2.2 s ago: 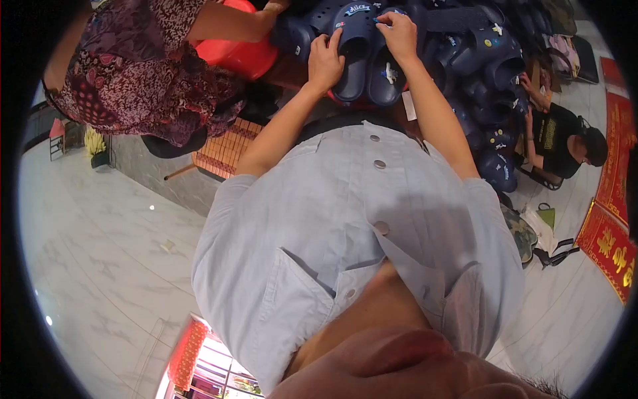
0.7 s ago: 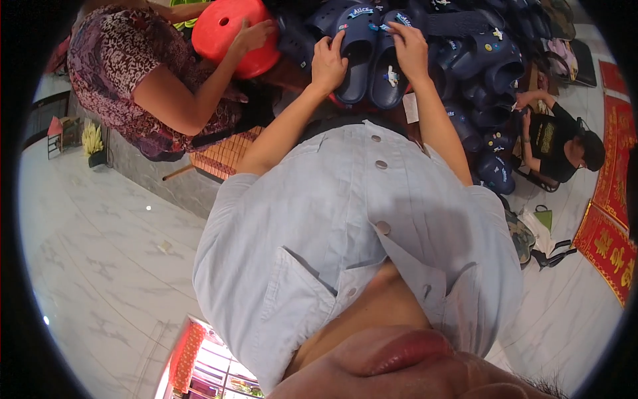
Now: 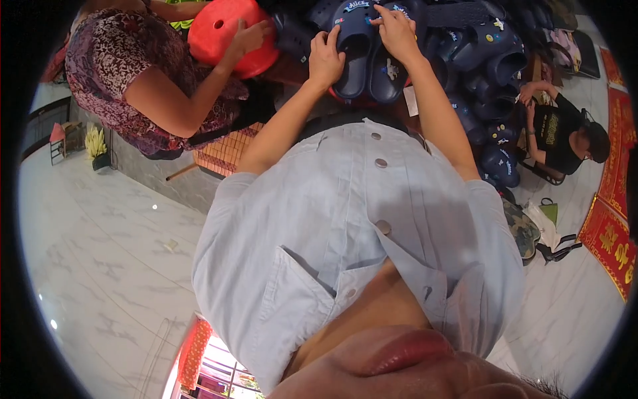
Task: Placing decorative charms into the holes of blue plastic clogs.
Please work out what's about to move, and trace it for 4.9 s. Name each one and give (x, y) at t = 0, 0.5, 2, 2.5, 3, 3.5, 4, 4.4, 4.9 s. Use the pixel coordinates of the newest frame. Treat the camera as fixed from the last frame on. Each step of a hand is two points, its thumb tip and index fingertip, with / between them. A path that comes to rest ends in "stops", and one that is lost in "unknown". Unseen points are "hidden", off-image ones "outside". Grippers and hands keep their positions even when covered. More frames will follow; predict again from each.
white cartoon charm: (390, 70) (390, 70) (388, 60) (385, 60) (407, 53) (393, 53) (363, 39) (328, 28) (332, 15)
left hand: (342, 54)/(338, 27) (339, 53)/(334, 27) (338, 44)/(326, 29) (323, 54)/(319, 40) (326, 54)/(326, 41) (325, 54)/(326, 42) (340, 44)/(338, 27) (322, 31)/(322, 29) (326, 22)/(323, 20)
right hand: (381, 26)/(375, 10) (372, 21)/(366, 9) (393, 70)/(391, 60) (390, 70)/(387, 58) (406, 58)/(410, 52) (395, 60)/(399, 53) (373, 44)/(375, 39) (369, 42)/(370, 34) (363, 62)/(362, 40)

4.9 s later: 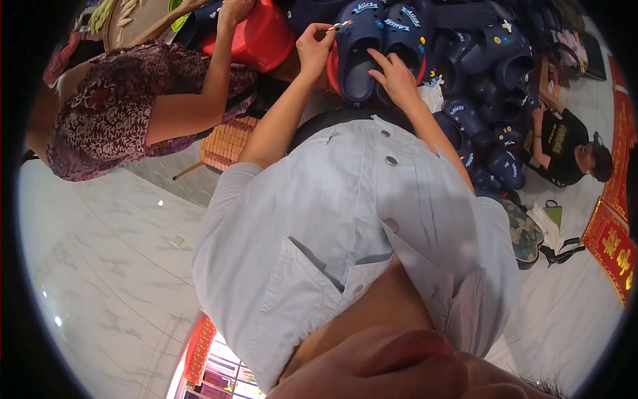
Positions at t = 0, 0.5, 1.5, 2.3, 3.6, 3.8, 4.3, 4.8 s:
navy clog with lettering charm (left shoe): (359, 50) (359, 50) (359, 50) (359, 50) (359, 50) (367, 37) (489, 85) (507, 123)
navy clog with lettering charms (right shoe): (403, 42) (403, 42) (403, 42) (403, 42) (403, 42) (412, 42) (512, 103) (525, 127)
white cartoon charm: (341, 25) (350, 31) (353, 33) (346, 28) (346, 25) (356, 26) (499, 77) hidden
left hand: (334, 31)/(331, 28) (345, 39)/(346, 31) (347, 49)/(347, 43) (349, 44)/(342, 36) (347, 37)/(340, 32) (363, 40)/(351, 34) (374, 52)/(378, 34) (384, 63)/(389, 47)
right hand: (373, 73)/(372, 51) (371, 73)/(370, 51) (370, 72)/(368, 52) (364, 71)/(363, 53) (364, 63)/(363, 53) (375, 63)/(376, 55) (486, 104)/(489, 104) (512, 133)/(511, 134)

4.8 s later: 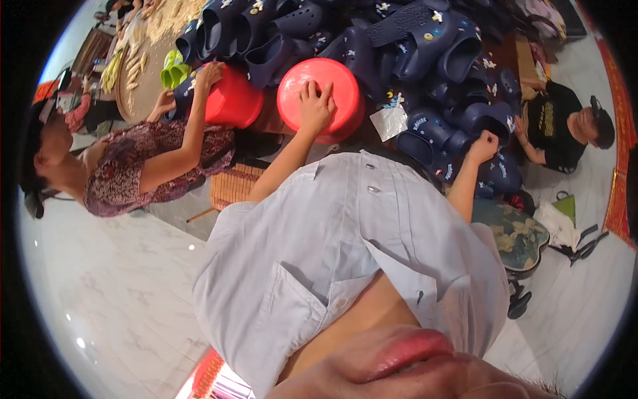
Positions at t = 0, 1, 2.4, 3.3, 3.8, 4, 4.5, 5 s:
navy perforated clog (right shoe): (423, 46) (423, 46) (423, 46) (329, 92) (325, 92) (323, 92) (329, 91) (331, 93)
navy perforated clog (left shoe): (460, 51) (460, 51) (460, 51) (460, 51) (460, 51) (460, 51) (474, 56) (375, 79)
white cartoon charm: (437, 16) (437, 16) (437, 16) (312, 58) (313, 56) (311, 56) (321, 54) (321, 55)
round yellow charm: (428, 36) (428, 36) (428, 36) (341, 78) (340, 77) (339, 78) (346, 77) (347, 76)
left hand: (331, 100)/(331, 84) (327, 100)/(331, 84) (335, 104)/(339, 85) (312, 92)/(302, 74) (313, 90)/(309, 75) (313, 91)/(308, 75) (320, 92)/(314, 75) (281, 109)/(271, 92)
right hand: (486, 131)/(487, 133) (485, 130)/(489, 128) (416, 80)/(440, 83) (352, 114)/(366, 113) (373, 97)/(377, 102) (426, 72)/(437, 68) (473, 70)/(476, 76) (370, 82)/(378, 81)

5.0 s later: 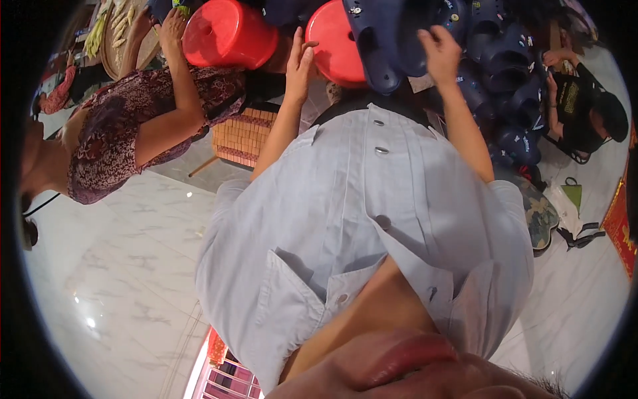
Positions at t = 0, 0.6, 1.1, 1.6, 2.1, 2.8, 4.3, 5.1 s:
navy perforated clog (left shoe): (427, 32) (328, 46) (331, 43) (332, 41) (325, 40) stops
white cartoon charm: outside outside outside outside outside outside outside (375, 48)
round yellow charm: (393, 22) (393, 21) (393, 21) (400, 24) (406, 26) hidden (391, 46) (391, 46)
small blue charm: (392, 14) (392, 12) (392, 12) (392, 12) (392, 12) (402, 9) (379, 66) (379, 66)
left hand: (311, 49)/(297, 30) (318, 52)/(300, 39) (319, 35)/(309, 23) (364, 36)/(351, 19) (361, 36)/(353, 22) (364, 37)/(357, 22) stops
right hand: (420, 33)/(427, 34) (380, 52)/(381, 46) (392, 61)/(402, 49) (385, 16)/(405, 22) (407, 22)/(402, 21) (398, 7)/(403, 6) outside (381, 46)/(389, 36)

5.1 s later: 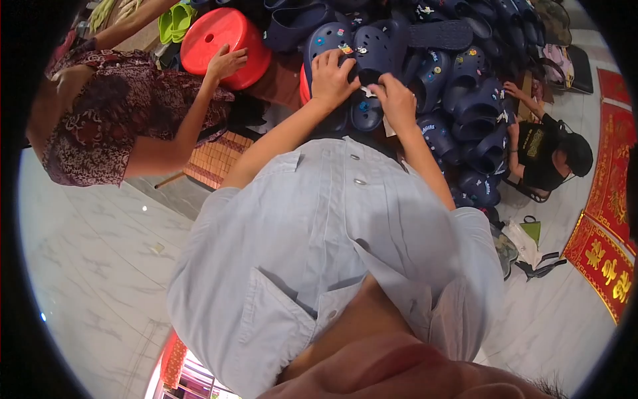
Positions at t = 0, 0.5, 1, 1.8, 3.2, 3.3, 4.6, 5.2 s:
rainbow charm: (346, 49) (344, 49) (347, 49) hidden hidden hidden (370, 107) (370, 107)
left hand: (358, 79)/(354, 63) (355, 80)/(352, 63) (357, 80)/(355, 64) (327, 39)/(302, 40) (350, 119)/(350, 113) (350, 121)/(350, 115) (306, 58)/(299, 63) (317, 59)/(301, 64)
right hand: (371, 90)/(380, 81) (353, 50)/(362, 39) (358, 49)/(364, 40) (328, 47)/(336, 37) (367, 113)/(364, 105) (371, 107)/(371, 100) (333, 28)/(337, 23) (331, 36)/(336, 30)

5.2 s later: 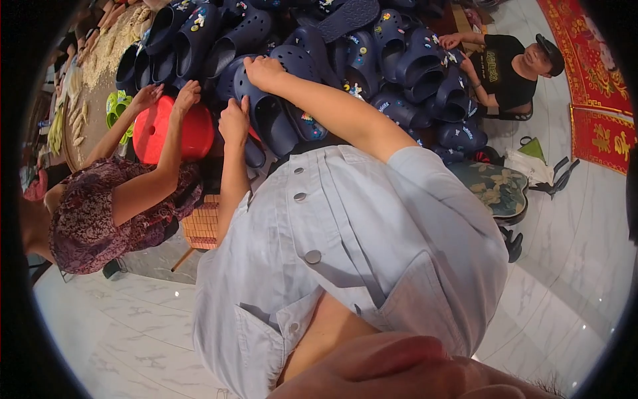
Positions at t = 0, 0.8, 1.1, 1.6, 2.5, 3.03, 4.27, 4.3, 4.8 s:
small white figure charm: (279, 72) (279, 72) (279, 72) (279, 72) (279, 72) (292, 65) (319, 79) (319, 86) hidden
left hand: (248, 97)/(238, 107) (249, 94)/(245, 98) (258, 101)/(253, 100) (304, 124)/(303, 117) (256, 88)/(257, 83) (277, 100)/(259, 79) (289, 95)/(281, 84) stops
right hand: (251, 70)/(253, 63) (253, 69)/(254, 62) (266, 77)/(264, 74) (313, 117)/(307, 109) (313, 112)/(311, 108) (288, 67)/(291, 60) (310, 73)/(305, 75) (313, 81)/(308, 83) (311, 119)/(309, 114)

